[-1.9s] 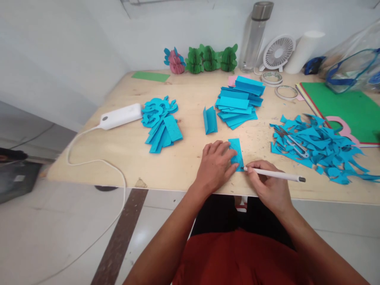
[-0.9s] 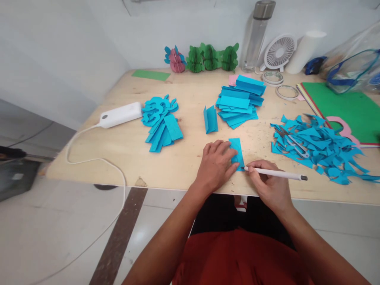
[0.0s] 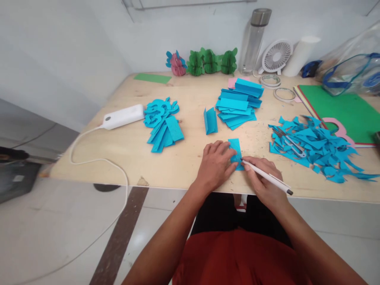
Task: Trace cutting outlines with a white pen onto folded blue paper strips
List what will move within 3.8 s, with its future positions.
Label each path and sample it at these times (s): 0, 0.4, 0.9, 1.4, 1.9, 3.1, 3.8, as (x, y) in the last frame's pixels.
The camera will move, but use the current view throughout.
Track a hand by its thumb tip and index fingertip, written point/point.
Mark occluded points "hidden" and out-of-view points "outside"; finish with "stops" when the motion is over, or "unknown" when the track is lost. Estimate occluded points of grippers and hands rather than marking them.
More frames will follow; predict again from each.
white pen: (267, 177) (265, 178) (265, 179) (268, 176) (260, 163) (261, 164) (264, 168)
right hand: (247, 167)/(241, 162) (247, 168)/(241, 163) (246, 168)/(241, 163) (246, 167)/(242, 163) (237, 159)/(236, 158) (239, 159)/(237, 160) (242, 160)/(241, 163)

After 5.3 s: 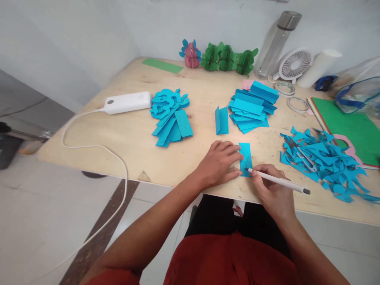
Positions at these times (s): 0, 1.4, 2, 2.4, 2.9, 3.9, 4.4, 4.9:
white pen: (279, 180) (273, 181) (276, 181) (273, 183) (273, 184) (270, 171) (270, 172) (272, 159)
right hand: (254, 172)/(253, 175) (251, 172)/(249, 175) (253, 172)/(250, 173) (254, 171)/(250, 167) (254, 171)/(248, 167) (253, 160)/(247, 156) (252, 161)/(247, 156) (250, 152)/(247, 152)

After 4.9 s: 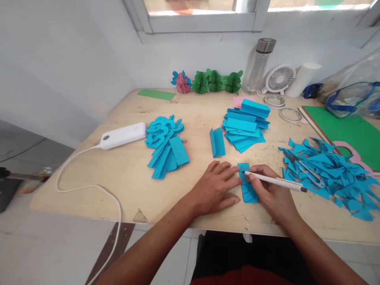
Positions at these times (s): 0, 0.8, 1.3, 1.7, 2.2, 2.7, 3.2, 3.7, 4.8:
right hand: (250, 175)/(248, 174) (247, 174)/(246, 175) (247, 175)/(246, 176) (247, 174)/(245, 176) (248, 175)/(246, 176) (250, 176)/(249, 178) (252, 177)/(251, 181) stops

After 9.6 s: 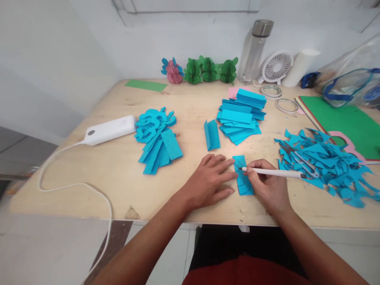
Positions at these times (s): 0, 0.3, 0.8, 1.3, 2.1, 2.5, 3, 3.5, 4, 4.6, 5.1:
white pen: (274, 172) (269, 174) (268, 174) (267, 174) (272, 174) (272, 174) (268, 174) (263, 174) (275, 174) (271, 174) (269, 181)
right hand: (248, 169)/(247, 172) (245, 171)/(244, 174) (245, 172)/(243, 174) (244, 172)/(242, 175) (248, 171)/(247, 175) (249, 171)/(247, 174) (245, 168)/(244, 171) (242, 169)/(239, 168) (257, 163)/(251, 157) (258, 166)/(251, 158) (252, 173)/(246, 163)

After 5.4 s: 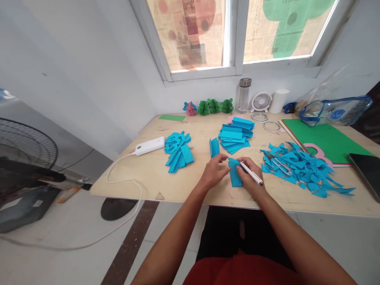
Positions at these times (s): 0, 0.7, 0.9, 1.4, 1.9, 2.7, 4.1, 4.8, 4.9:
white pen: (251, 173) (256, 170) (256, 170) (256, 170) (258, 173) (260, 177) (268, 175) (248, 177) (249, 179)
folded blue paper strip: (236, 176) (237, 174) (237, 174) (185, 154) stops
blue paper cutout template: (234, 163) (241, 159) (241, 159) (241, 160) (241, 160) (236, 164) (248, 163) (235, 168) (235, 168)
folded blue paper strip: (214, 147) (214, 147) (214, 147) (214, 147) (214, 147) (214, 147) (232, 169) stops
left hand: (228, 169)/(228, 161) (228, 166)/(230, 162) (227, 165)/(230, 164) (183, 147)/(186, 142) (195, 176)/(194, 167) (195, 174)/(196, 168) (233, 178)/(232, 175) (223, 177)/(232, 170) (223, 178)/(232, 169)
right hand: (238, 167)/(237, 162) (242, 163)/(243, 159) (242, 163)/(243, 159) (242, 163)/(243, 159) (242, 162)/(243, 158) (239, 167)/(239, 164) (248, 163)/(251, 161) (240, 171)/(237, 162) (241, 172)/(238, 162)

